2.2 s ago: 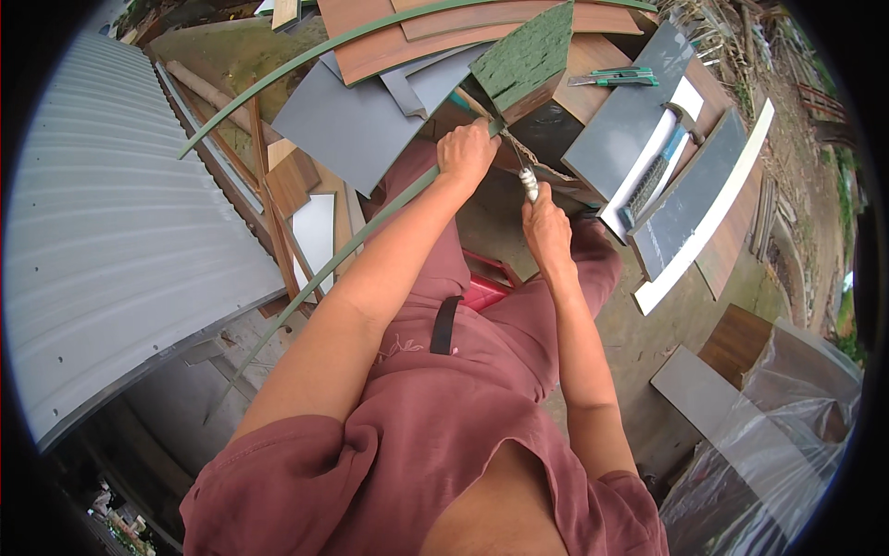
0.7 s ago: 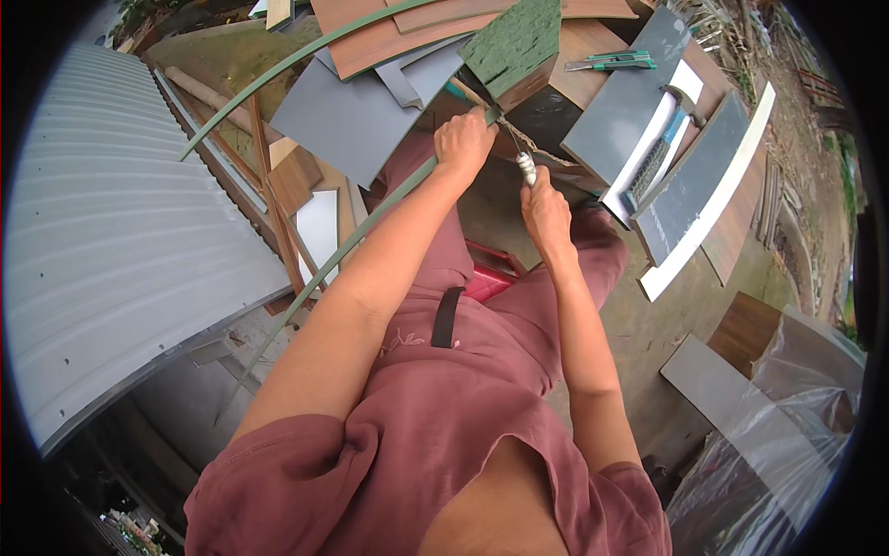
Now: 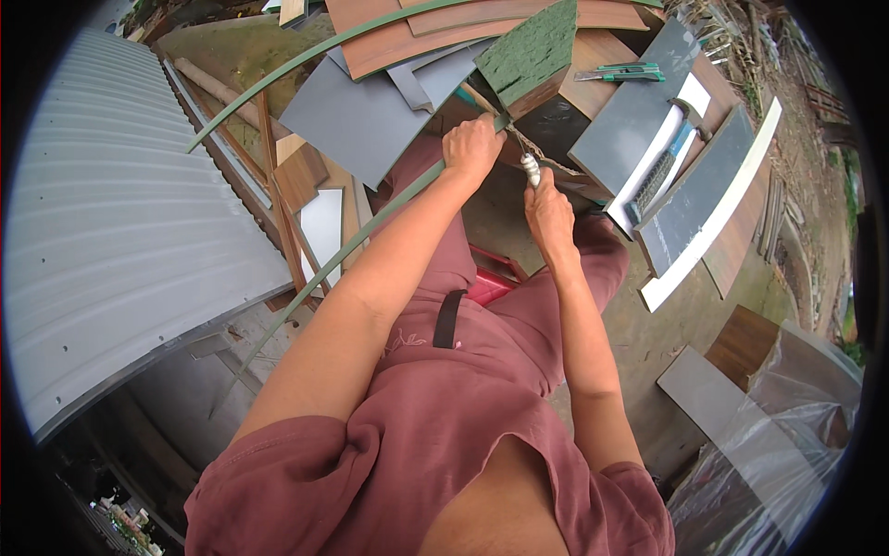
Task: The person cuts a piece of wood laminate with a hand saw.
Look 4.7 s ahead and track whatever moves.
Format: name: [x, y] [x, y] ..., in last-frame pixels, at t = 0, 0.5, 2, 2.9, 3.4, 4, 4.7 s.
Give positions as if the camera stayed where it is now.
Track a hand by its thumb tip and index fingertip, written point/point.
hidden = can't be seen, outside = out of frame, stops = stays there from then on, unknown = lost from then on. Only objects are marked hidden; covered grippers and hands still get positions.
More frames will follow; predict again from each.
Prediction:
small hand saw with white handle: [528, 158] [525, 157] [510, 153] [512, 150] [511, 142] [521, 160] [530, 184]
long narrow green laminate strip: [368, 229] [369, 228] [469, 114] [475, 119] [480, 119] stops
left hand: [502, 133]/[488, 126] [500, 133]/[486, 127] [486, 126]/[468, 117] [490, 130]/[471, 122] stops
right hand: [529, 190]/[541, 179] [529, 189]/[542, 179] [524, 189]/[531, 182] [528, 181]/[537, 179] [526, 170]/[533, 168] [536, 192]/[541, 191] [543, 214]/[549, 214]

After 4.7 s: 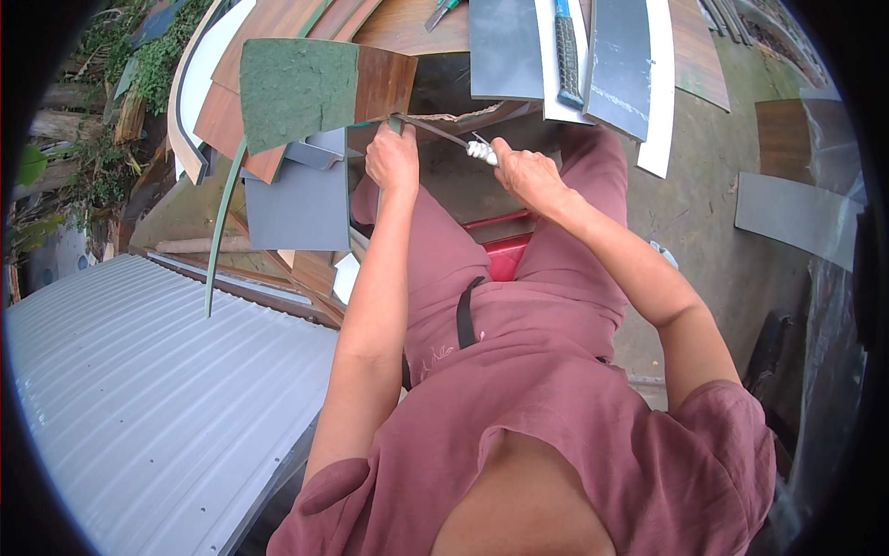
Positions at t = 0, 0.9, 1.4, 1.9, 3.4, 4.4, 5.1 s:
long narrow green laminate strip: [394, 126] [382, 202] [382, 203] [383, 216] [380, 251] [379, 259] [377, 264]
right hand: [502, 163]/[507, 159] [494, 156]/[500, 149] [493, 151]/[499, 141] [500, 151]/[505, 143] [500, 159]/[506, 146] [487, 155]/[494, 141] [508, 173]/[513, 158]

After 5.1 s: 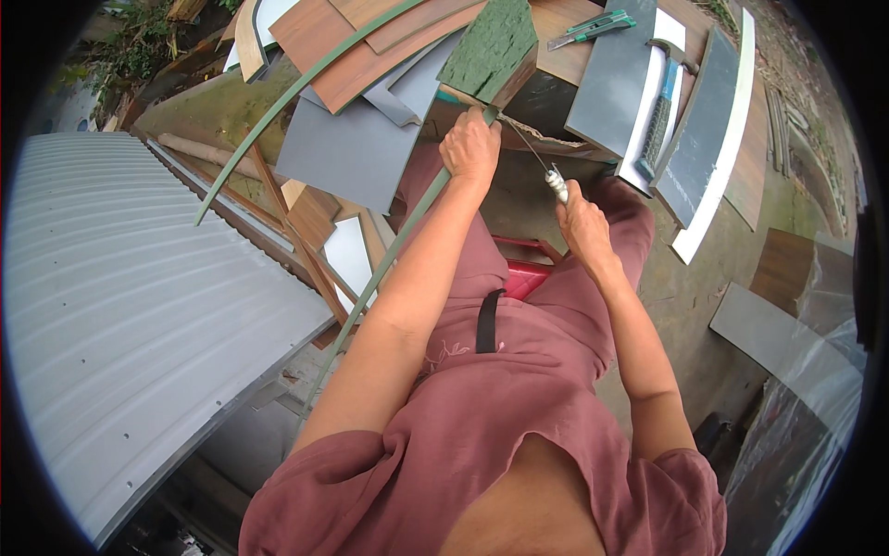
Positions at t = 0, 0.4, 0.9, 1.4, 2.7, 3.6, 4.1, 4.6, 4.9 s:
small hand saw with white handle: [550, 175] [548, 172] [545, 168] [539, 161] [532, 155] [544, 171] [543, 173] [546, 175] [513, 132]
right hand: [558, 205]/[568, 194] [554, 201]/[564, 190] [554, 200]/[565, 189] [547, 192]/[556, 179] [541, 184]/[552, 172] [552, 199]/[562, 187] [549, 198]/[558, 186] [555, 204]/[564, 193] [527, 163]/[537, 153]

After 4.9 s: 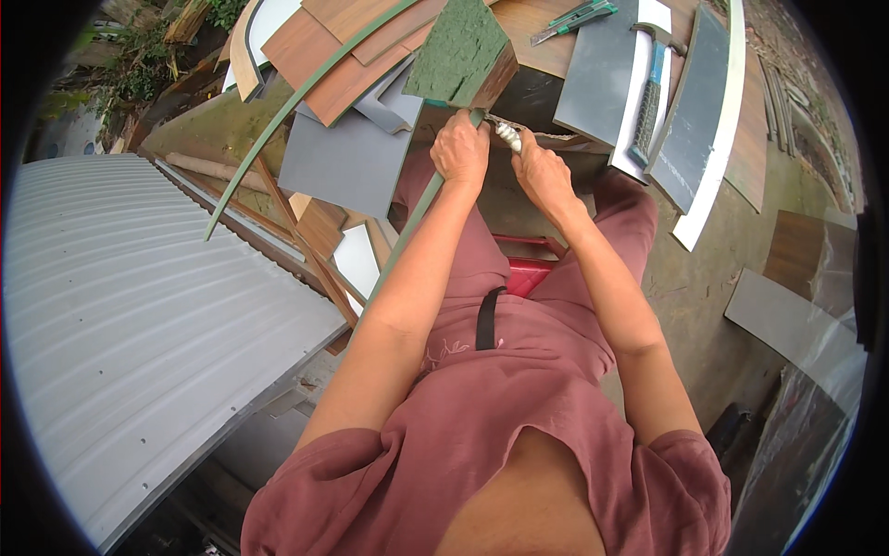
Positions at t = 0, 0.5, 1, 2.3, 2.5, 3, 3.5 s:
small hand saw with white handle: [503, 129] [504, 131] [515, 139] [541, 171] [524, 153] [527, 155] [531, 161]
right hand: [519, 159]/[529, 148] [521, 160]/[529, 148] [529, 169]/[537, 157] [548, 196]/[558, 185] [535, 180]/[545, 169] [538, 184]/[547, 171] [541, 189]/[550, 178]

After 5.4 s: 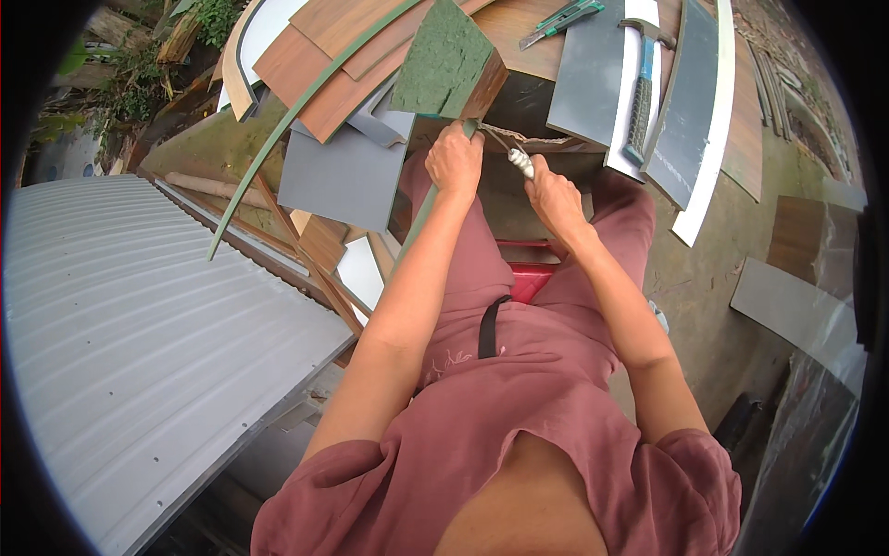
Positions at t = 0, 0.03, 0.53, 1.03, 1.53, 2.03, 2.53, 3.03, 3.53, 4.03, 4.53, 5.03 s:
small hand saw with white handle: [514, 154] [522, 162] [517, 156] [510, 151] [498, 141] [491, 135] [494, 135] [505, 147] [520, 166] [529, 172] stops
long narrow green laminate strip: [408, 242] [409, 242] [411, 237] [412, 234] [414, 228] [416, 226] stops
right hand: [528, 182]/[538, 171] [536, 190]/[546, 179] [532, 184]/[541, 177] [527, 178]/[535, 164] [516, 167]/[524, 158] [512, 159]/[521, 151] [514, 162]/[522, 150] [524, 175]/[533, 165] [538, 194]/[546, 183] stops

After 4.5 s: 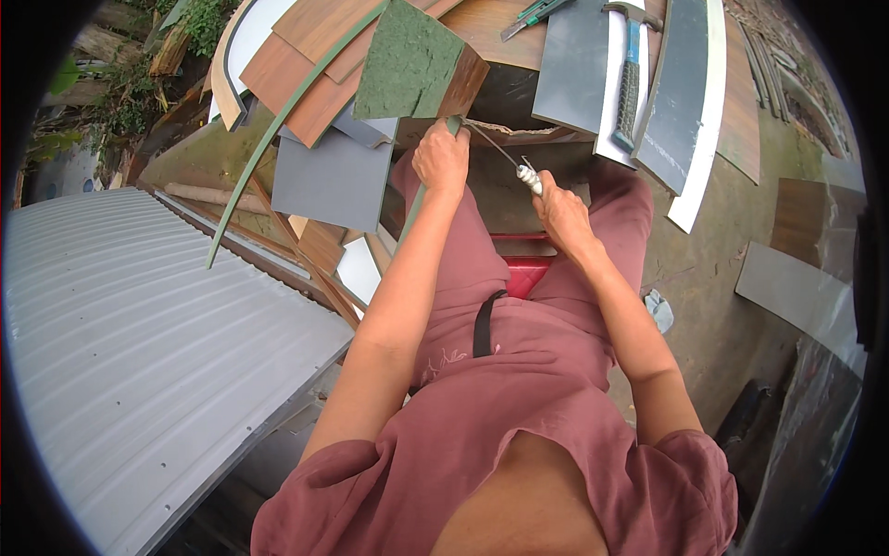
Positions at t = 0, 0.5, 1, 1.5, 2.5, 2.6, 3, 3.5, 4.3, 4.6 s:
small hand saw with white handle: [522, 171] [519, 167] [510, 159] [507, 156] [488, 144] [512, 165] [482, 138] [480, 136] [518, 172] [479, 135]
long narrow green laminate strip: [410, 221] [409, 219] [410, 216] [411, 212] [412, 207] [411, 207] [415, 205] stops
right hand: [536, 194]/[544, 184] [533, 192]/[540, 181] [531, 185]/[537, 175] [529, 182]/[535, 172] [510, 170]/[518, 160] [530, 190]/[537, 181] [506, 162]/[513, 151] [504, 159]/[510, 151] [536, 195]/[543, 188] [504, 160]/[511, 152]

